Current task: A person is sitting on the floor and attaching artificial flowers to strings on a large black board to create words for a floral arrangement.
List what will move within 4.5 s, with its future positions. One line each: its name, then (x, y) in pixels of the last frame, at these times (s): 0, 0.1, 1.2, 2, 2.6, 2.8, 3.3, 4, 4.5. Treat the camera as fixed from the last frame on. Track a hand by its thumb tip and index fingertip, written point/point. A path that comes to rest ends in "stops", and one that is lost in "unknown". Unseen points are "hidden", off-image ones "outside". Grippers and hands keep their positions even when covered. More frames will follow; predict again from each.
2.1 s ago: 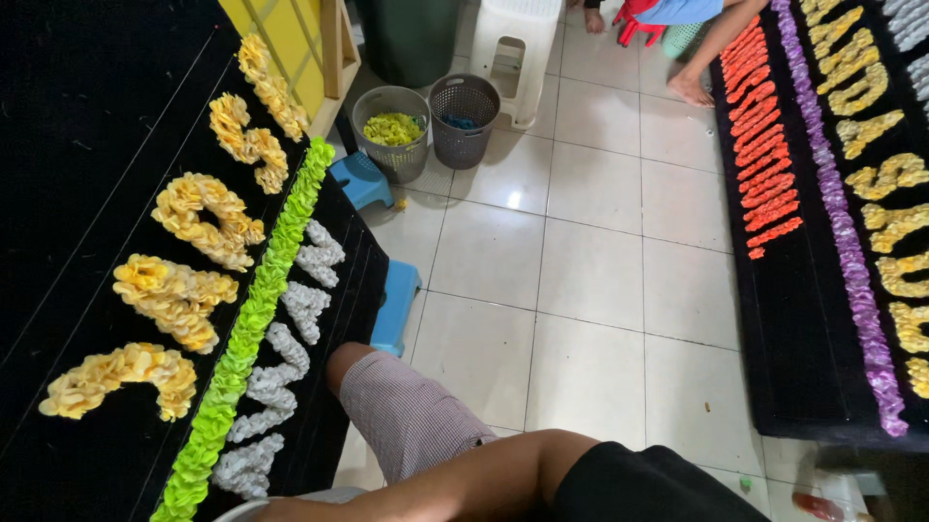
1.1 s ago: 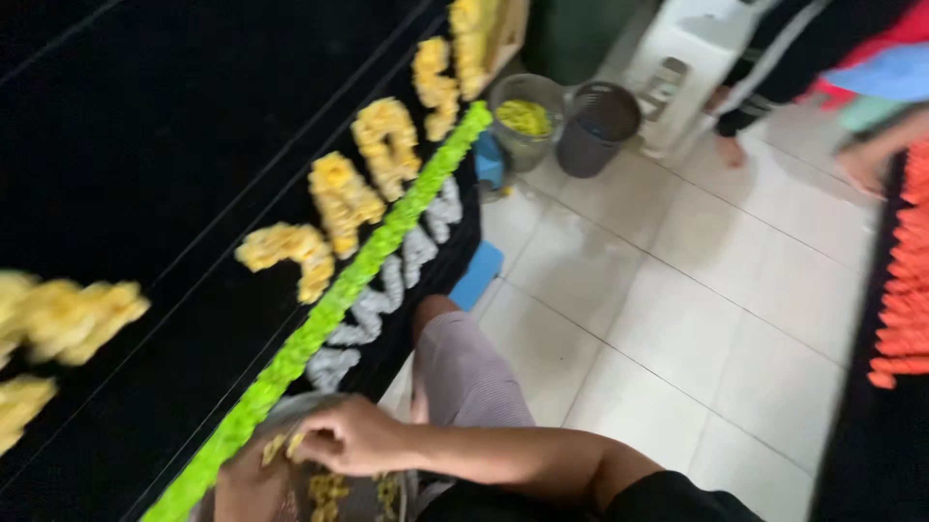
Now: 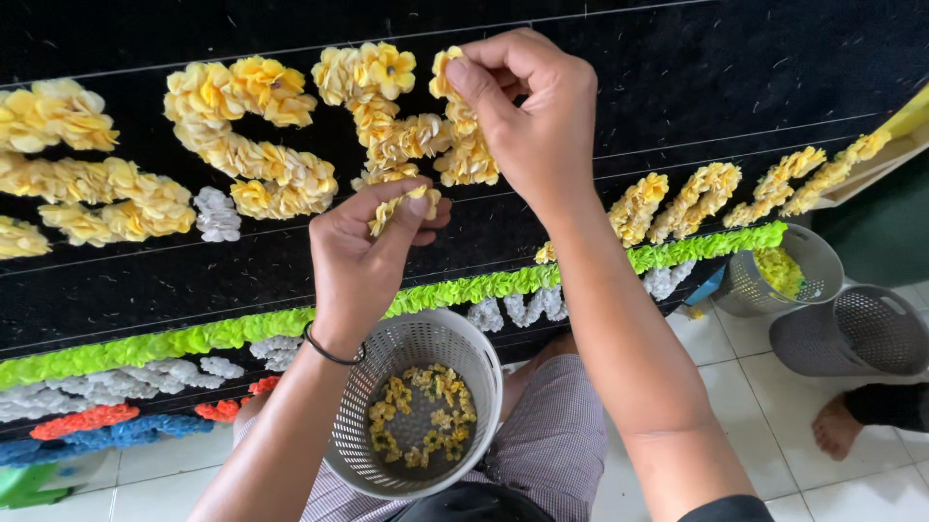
small bunch of yellow flowers: (401, 207) (403, 193) (407, 144) (425, 118) (487, 44) (495, 56) stops
pale yellow artificial flower: hidden hidden hidden hidden hidden hidden (560, 207) (484, 244) (417, 271)
left hand: (423, 207)/(431, 194) (426, 194)/(428, 173) (421, 157)/(432, 130) (439, 143)/(432, 87) (494, 224)/(498, 198) (482, 263)/(489, 251) (567, 238)/(558, 205) (492, 261)/(492, 243) (419, 282)/(420, 270)
right hand: (451, 71)/(451, 81) (440, 62)/(467, 81) (477, 62)/(478, 77) (455, 103)/(483, 100) (494, 49)/(532, 72) (534, 138)/(558, 155) (530, 300)/(537, 312) (491, 259)/(487, 257) (449, 135)/(444, 146)

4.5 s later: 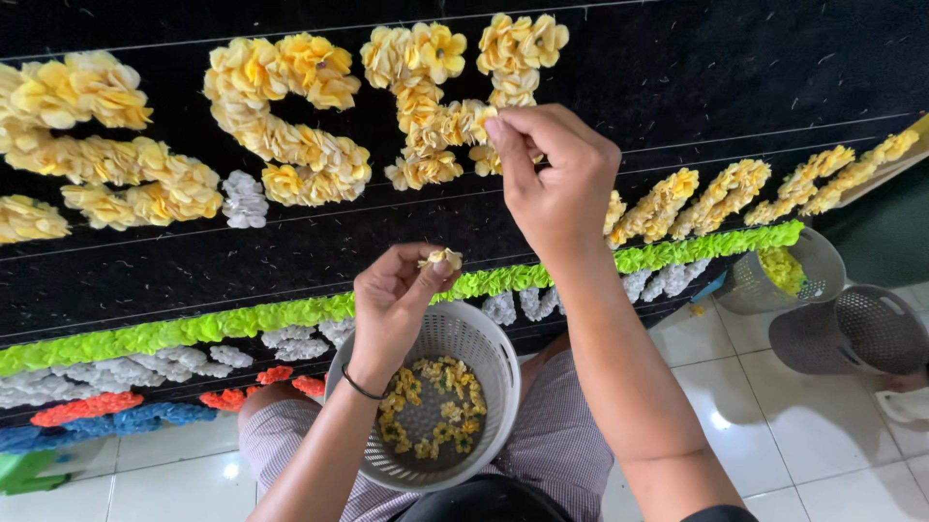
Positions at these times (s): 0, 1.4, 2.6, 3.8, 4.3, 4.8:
light gray perforated basket of yellow flowers: (427, 397) (439, 391) (533, 370) stops
left hand: (445, 271)/(445, 259) (455, 394)/(458, 386) (384, 306)/(378, 307) (426, 321)/(426, 313) (377, 315)/(353, 312) (331, 320)/(338, 326)
right hand: (494, 119)/(488, 130) (530, 387)/(512, 362) (592, 350)/(591, 329) (578, 151)/(573, 156) (558, 228)/(554, 226) (511, 350)/(509, 354)

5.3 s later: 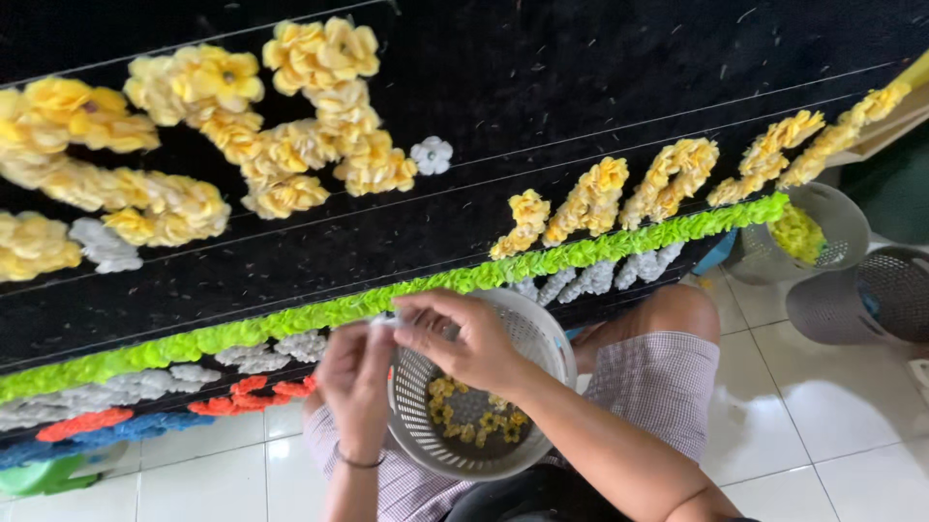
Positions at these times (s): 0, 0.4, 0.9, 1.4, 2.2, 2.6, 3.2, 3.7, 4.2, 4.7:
white artificial flower: (431, 155) (431, 155) (431, 155) (431, 155) (430, 240) (388, 226) (385, 240) (418, 218) (425, 174) (425, 174)
white artificial flower: (385, 322) (425, 302) (434, 192) (434, 171) (444, 180) (431, 157) stops
left hand: (387, 340)/(387, 339) (428, 314)/(425, 313) (411, 296)/(408, 294) (403, 250)/(410, 248) (434, 252)/(430, 247) (393, 235)/(377, 229) (391, 245)/(377, 229) (424, 273)/(369, 204) (438, 294)/(438, 276) (530, 215)/(521, 202)
right hand: (400, 345)/(390, 318) (431, 303)/(424, 305) (443, 190)/(438, 192) (421, 251)/(421, 230) (453, 180)/(451, 177) (432, 177)/(456, 188) (429, 179)/(437, 171) (419, 218)/(419, 213) (461, 239)/(489, 256) (493, 340)/(508, 345)

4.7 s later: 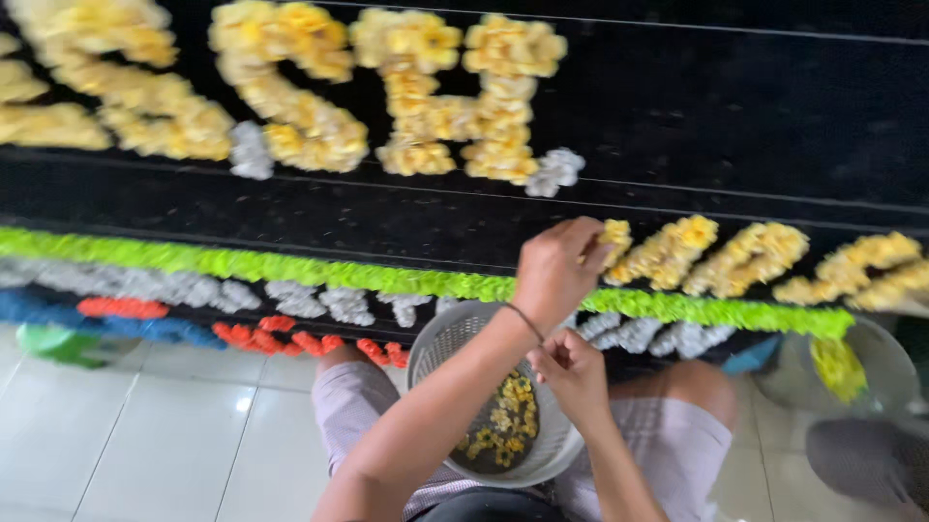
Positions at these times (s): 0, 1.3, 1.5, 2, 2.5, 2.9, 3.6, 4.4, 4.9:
bright yellow artificial flower: (611, 235) (535, 308) (553, 285) (610, 214) (602, 173) (595, 160) (603, 166) stops
pale yellow artificial flower: hidden hidden (546, 302) (561, 263) (560, 235) (571, 222) (627, 178) (625, 162) (635, 164)
left hand: (616, 250)/(611, 235) (534, 319)/(537, 314) (533, 307)/(541, 301) (551, 275)/(548, 267) (558, 249)/(558, 236) (567, 240)/(564, 227) (570, 240)/(587, 183) (580, 268)/(587, 252) (618, 264)/(622, 265)
right hand: (531, 357)/(544, 367) (543, 313)/(541, 311) (564, 290)/(554, 293) (616, 218)/(607, 212) (604, 168)/(603, 171) (594, 159)/(611, 183) (617, 174)/(614, 186) (607, 167)/(620, 188) (647, 251)/(638, 260)

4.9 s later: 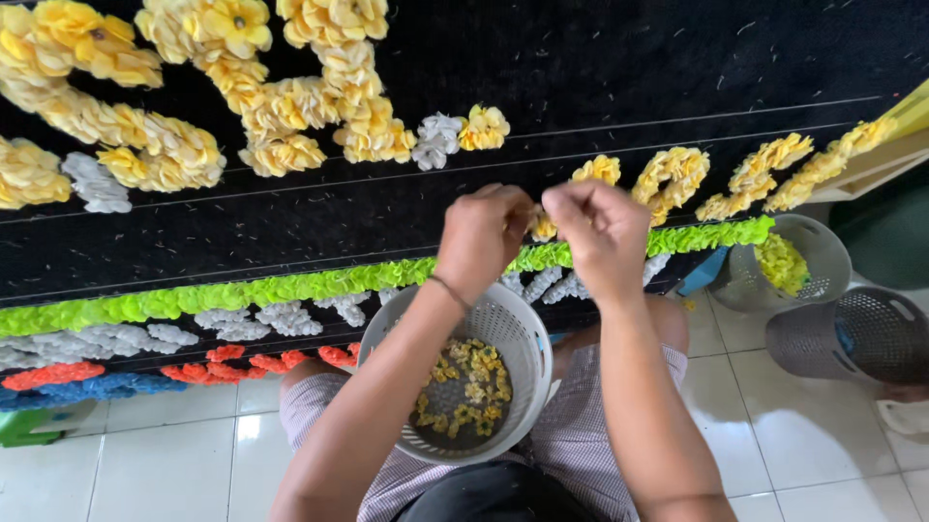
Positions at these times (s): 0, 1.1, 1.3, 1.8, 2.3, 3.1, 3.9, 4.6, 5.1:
pale yellow artificial flower: hidden (492, 184) (487, 185) (534, 140) (525, 123) stops
yellow artificial flower: hidden hidden hidden hidden hidden (502, 236) (465, 189) (465, 172) (509, 120)
left hand: (534, 219)/(538, 220) (494, 197)/(487, 130) (496, 199)/(487, 149) (503, 208)/(501, 144) (497, 237)/(495, 215) (494, 250)/(492, 244) (463, 207)/(462, 189) (469, 188)/(471, 165) (517, 195)/(480, 104)
right hand: (551, 202)/(545, 212) (505, 124)/(500, 131) (494, 112)/(520, 133) (541, 131)/(535, 146) (533, 138)/(557, 154) (506, 246)/(505, 232) (489, 116)/(489, 114) (494, 113)/(497, 107) (498, 130)/(500, 132)

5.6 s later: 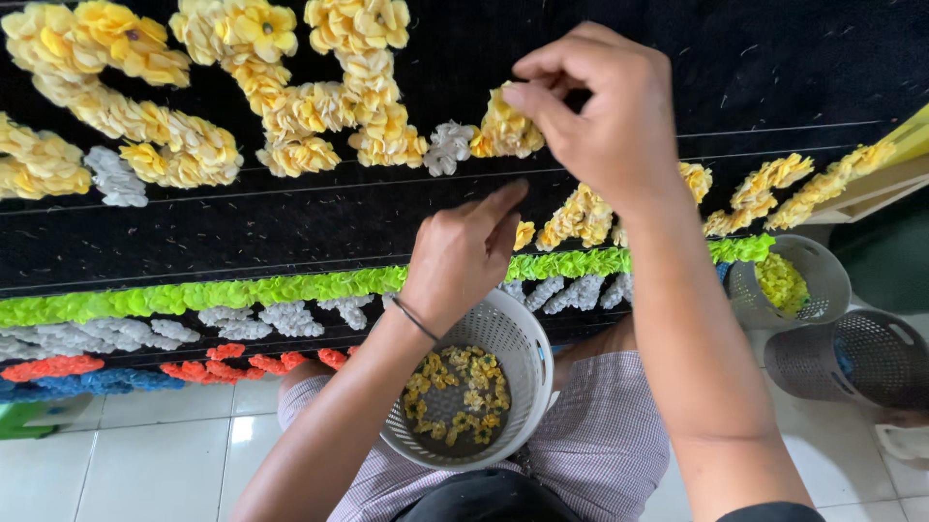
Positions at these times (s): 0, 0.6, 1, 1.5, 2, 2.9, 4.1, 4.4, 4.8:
yellow artificial flower: (523, 233) (514, 232) (489, 184) (472, 147) (499, 83) (502, 82) stops
bright yellow artificial flower: hidden hidden hidden hidden hidden hidden (526, 225) (539, 148) (493, 66)
small bunch of yellow flowers: hidden hidden hidden hidden hidden hidden (511, 230) (461, 195) (474, 167)
left hand: (513, 228)/(525, 191) (528, 253)/(532, 239) (504, 194)/(510, 184) (485, 169)/(480, 130) (514, 192)/(496, 110) (524, 225)/(529, 198) (528, 245)/(521, 226) (455, 198)/(454, 189) (471, 177)/(474, 158)
right hand: (507, 94)/(513, 84) (563, 160)/(560, 155) (534, 151)/(528, 148) (499, 73)/(503, 79) (498, 81)/(503, 90) (505, 76)/(507, 82) (533, 239)/(527, 232) (547, 148)/(542, 150) (490, 61)/(495, 64)

